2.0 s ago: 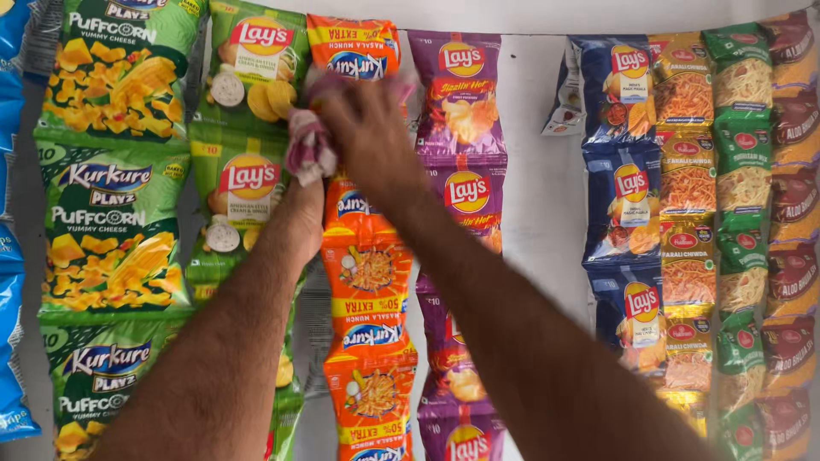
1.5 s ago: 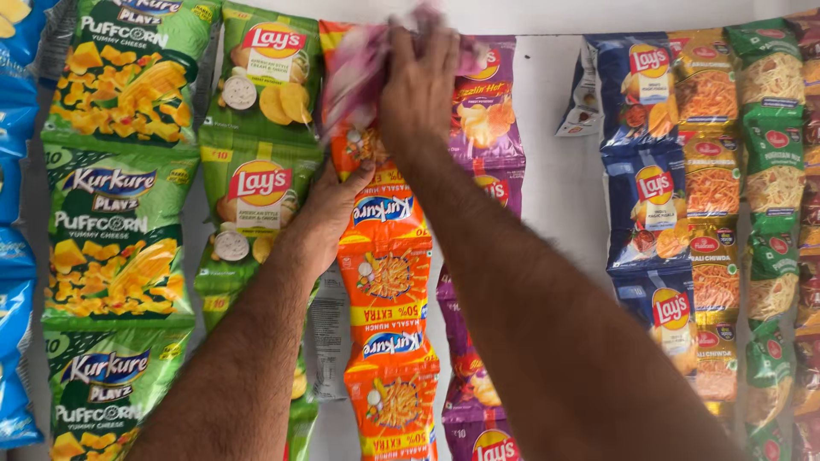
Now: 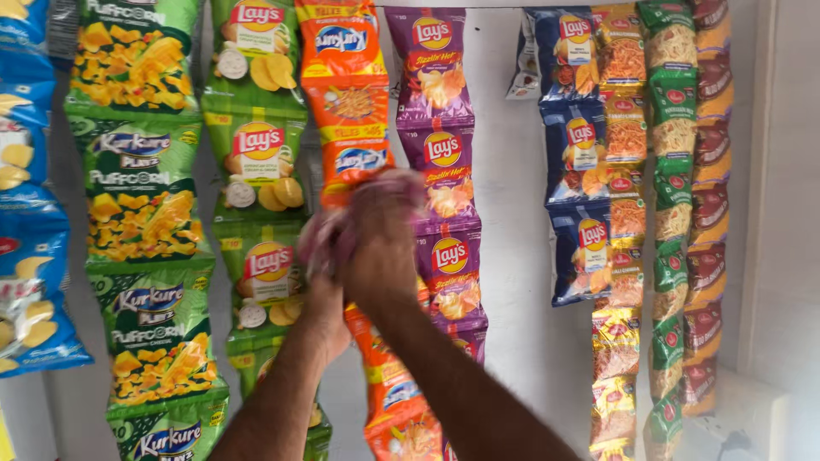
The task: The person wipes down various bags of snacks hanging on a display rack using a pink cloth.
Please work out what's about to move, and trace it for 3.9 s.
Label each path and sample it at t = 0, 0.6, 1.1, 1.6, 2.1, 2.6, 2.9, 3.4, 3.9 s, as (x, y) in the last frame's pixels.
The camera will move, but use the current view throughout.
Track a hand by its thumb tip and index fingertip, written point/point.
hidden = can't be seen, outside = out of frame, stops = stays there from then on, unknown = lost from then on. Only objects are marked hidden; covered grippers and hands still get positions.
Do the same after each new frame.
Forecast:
pink and white cloth: (340, 228) (370, 260) (349, 289) (360, 315) (307, 417) (361, 406) (376, 433) outside outside
strip of orange Kurkure packets: (359, 173) (370, 215) (370, 218) (374, 253) (366, 289) (388, 301) (389, 318) (394, 321) (377, 325)
left hand: (321, 242)/(369, 243) (321, 256)/(358, 255) (322, 279)/(364, 280) (320, 300)/(360, 296) (318, 353)/(356, 355) (324, 364)/(401, 368) (368, 388)/(403, 381) (323, 390)/(362, 422) (315, 436)/(374, 450)
right hand: (342, 235)/(361, 188) (374, 280)/(370, 248) (365, 318)/(374, 267) (353, 366)/(376, 297) (324, 460)/(339, 385) (384, 446)/(384, 401) outside/(392, 421) outside/(388, 454) outside/(385, 458)

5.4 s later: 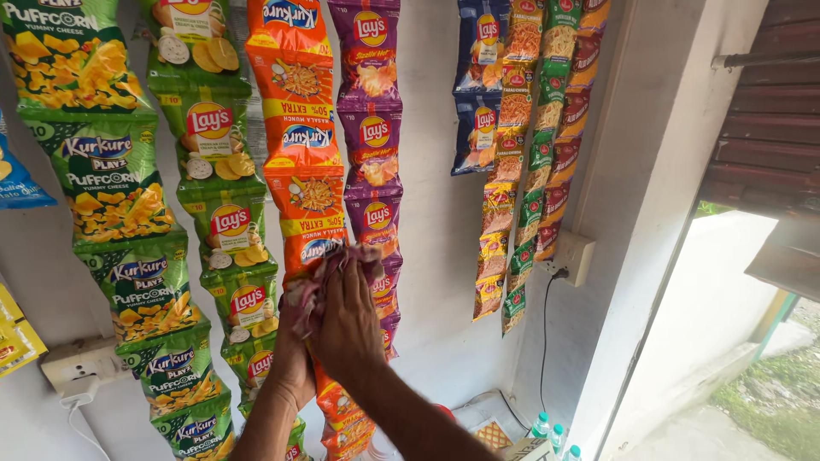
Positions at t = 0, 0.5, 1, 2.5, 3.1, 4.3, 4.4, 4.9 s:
pink and white cloth: (314, 288) (293, 311) (325, 309) (339, 311) (320, 355) (302, 408) (322, 404) (336, 427)
strip of orange Kurkure packets: (311, 224) (312, 225) (324, 232) (335, 229) (306, 260) (299, 287) (298, 288) (316, 287)
left hand: (292, 306)/(322, 290) (289, 306)/(322, 295) (294, 303)/(326, 303) (315, 293)/(334, 287) (306, 358)/(341, 336) (286, 352)/(337, 346) (283, 359)/(331, 353) (288, 381)/(328, 394)
right hand: (311, 316)/(337, 267) (309, 335)/(320, 283) (324, 339)/(332, 293) (352, 336)/(391, 283) (328, 361)/(351, 301) (326, 423)/(331, 366) (337, 423)/(342, 359) (340, 453)/(369, 379)

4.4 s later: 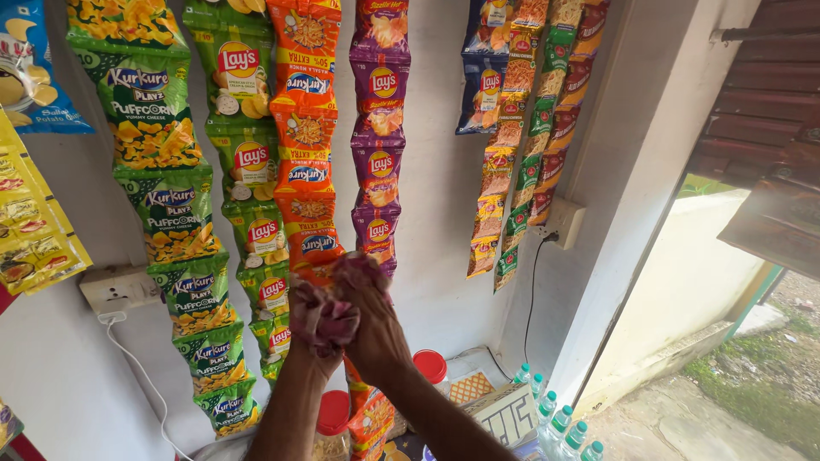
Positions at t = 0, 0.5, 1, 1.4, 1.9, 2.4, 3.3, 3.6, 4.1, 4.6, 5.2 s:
pink and white cloth: (325, 315) (336, 338) (327, 352) (340, 339) (323, 361) (327, 328) (340, 314) (322, 331) (317, 332) (332, 335) (338, 308)
strip of orange Kurkure packets: (307, 218) (322, 223) (318, 230) (320, 233) (313, 233) (319, 233) (313, 227) (313, 227) (318, 226) stops
left hand: (294, 277)/(334, 274) (296, 301)/(330, 314) (332, 355)/(335, 341) (346, 356)/(337, 329) (319, 338)/(343, 319) (330, 339)/(341, 326) (331, 325)/(342, 317) (312, 327)/(328, 312) (315, 323)/(336, 313) (309, 318)/(321, 321) (338, 354)/(358, 343)
right hand: (338, 331)/(344, 280) (339, 357)/(366, 300) (334, 358)/(356, 304) (345, 335)/(362, 289) (323, 386)/(331, 338) (341, 319)/(348, 302) (344, 339)/(351, 310) (334, 353)/(337, 320) (332, 351)/(334, 327) (334, 358)/(358, 309) (350, 315)/(358, 293)

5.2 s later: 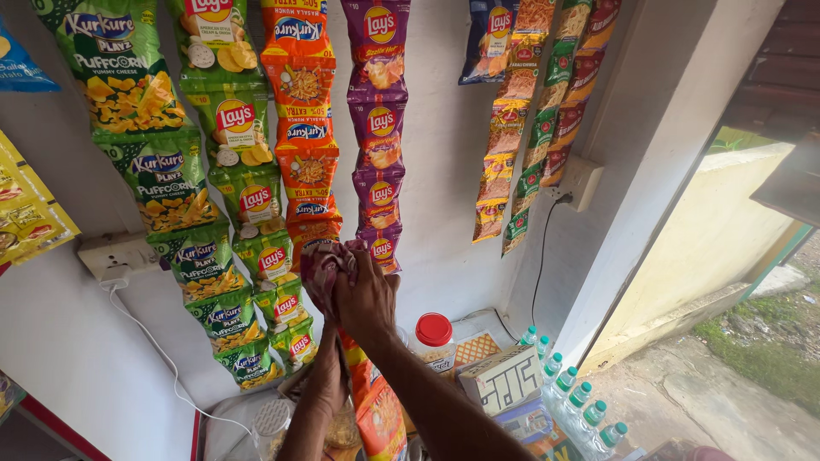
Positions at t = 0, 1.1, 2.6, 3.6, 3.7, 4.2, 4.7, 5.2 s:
pink and white cloth: (325, 269) (275, 304) (292, 257) (295, 298) (283, 307) (309, 281) (312, 297) (346, 295)
strip of orange Kurkure packets: (309, 186) (290, 187) (304, 176) (313, 179) (300, 174) (318, 179) (318, 179) (313, 189)
left hand: (328, 317)/(353, 305) (297, 271)/(321, 261) (289, 285)/(315, 259) (301, 286)/(322, 272) (294, 286)/(317, 272) (304, 289)/(328, 281) (313, 293)/(330, 287) (344, 294)/(353, 293)
right hand: (338, 276)/(348, 253) (296, 320)/(312, 282) (309, 260)/(318, 228) (314, 291)/(319, 273) (314, 301)/(319, 276) (316, 304)/(336, 291) (326, 324)/(341, 296) (343, 316)/(365, 289)

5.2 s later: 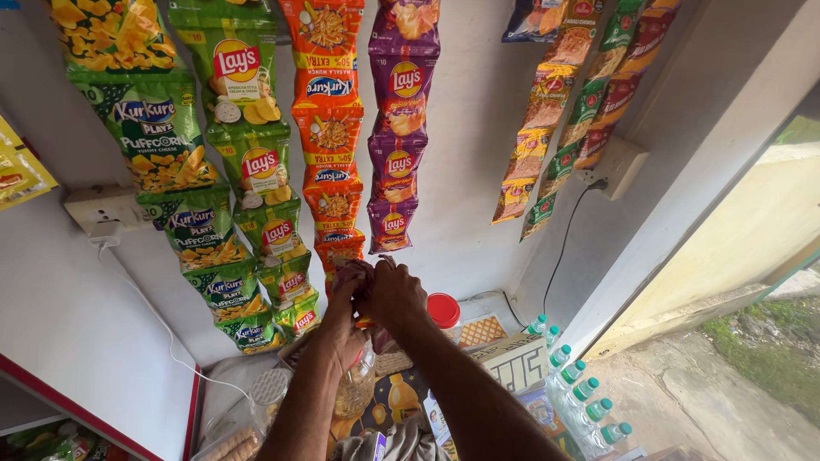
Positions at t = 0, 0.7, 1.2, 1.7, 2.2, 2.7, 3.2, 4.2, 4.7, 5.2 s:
pink and white cloth: (359, 282) (344, 267) (340, 274) (344, 275) (343, 264) (348, 255) (351, 265) (351, 250) (353, 232) (339, 189)
left hand: (357, 281)/(366, 280) (350, 271)/(353, 271) (345, 281)/(347, 280) (323, 281)/(303, 285) (328, 270)/(349, 275) (332, 270)/(342, 273) (335, 260)/(349, 274) (341, 258)/(338, 249) (332, 243)/(340, 231) (313, 193)/(319, 179)
right hand: (354, 306)/(380, 277) (349, 285)/(361, 268) (345, 289)/(354, 262) (340, 279)/(362, 264) (340, 272)/(346, 270) (340, 267)/(346, 261) (356, 252)/(361, 252) (346, 253)/(359, 251) (354, 239)/(359, 230) (338, 196)/(353, 183)

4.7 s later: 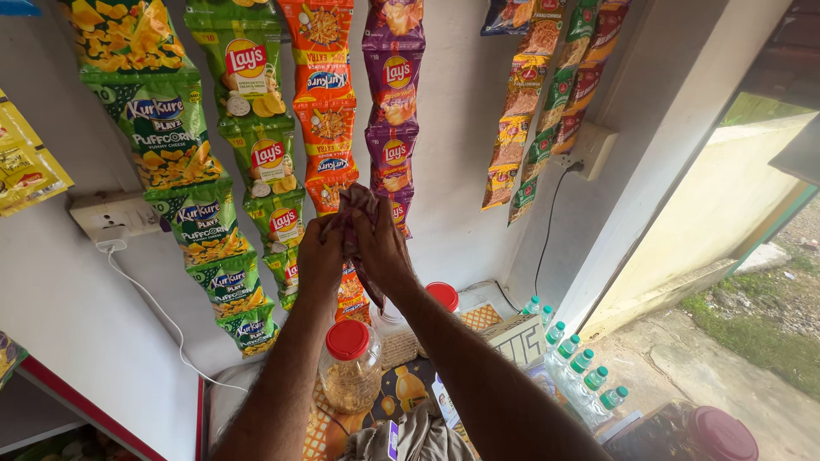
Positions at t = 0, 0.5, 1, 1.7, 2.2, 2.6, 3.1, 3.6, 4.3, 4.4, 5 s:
pink and white cloth: (354, 215) (339, 176) (366, 66) outside outside outside outside outside outside outside outside
strip of purple Lay's packets: (393, 118) (393, 118) (393, 118) outside outside outside outside outside outside outside outside
left hand: (336, 227)/(342, 216) (316, 181)/(320, 169) (342, 72)/(346, 69) outside outside outside outside outside outside outside outside
right hand: (356, 220)/(359, 213) (339, 181)/(351, 170) (364, 88)/(369, 76) outside outside outside outside outside outside outside outside

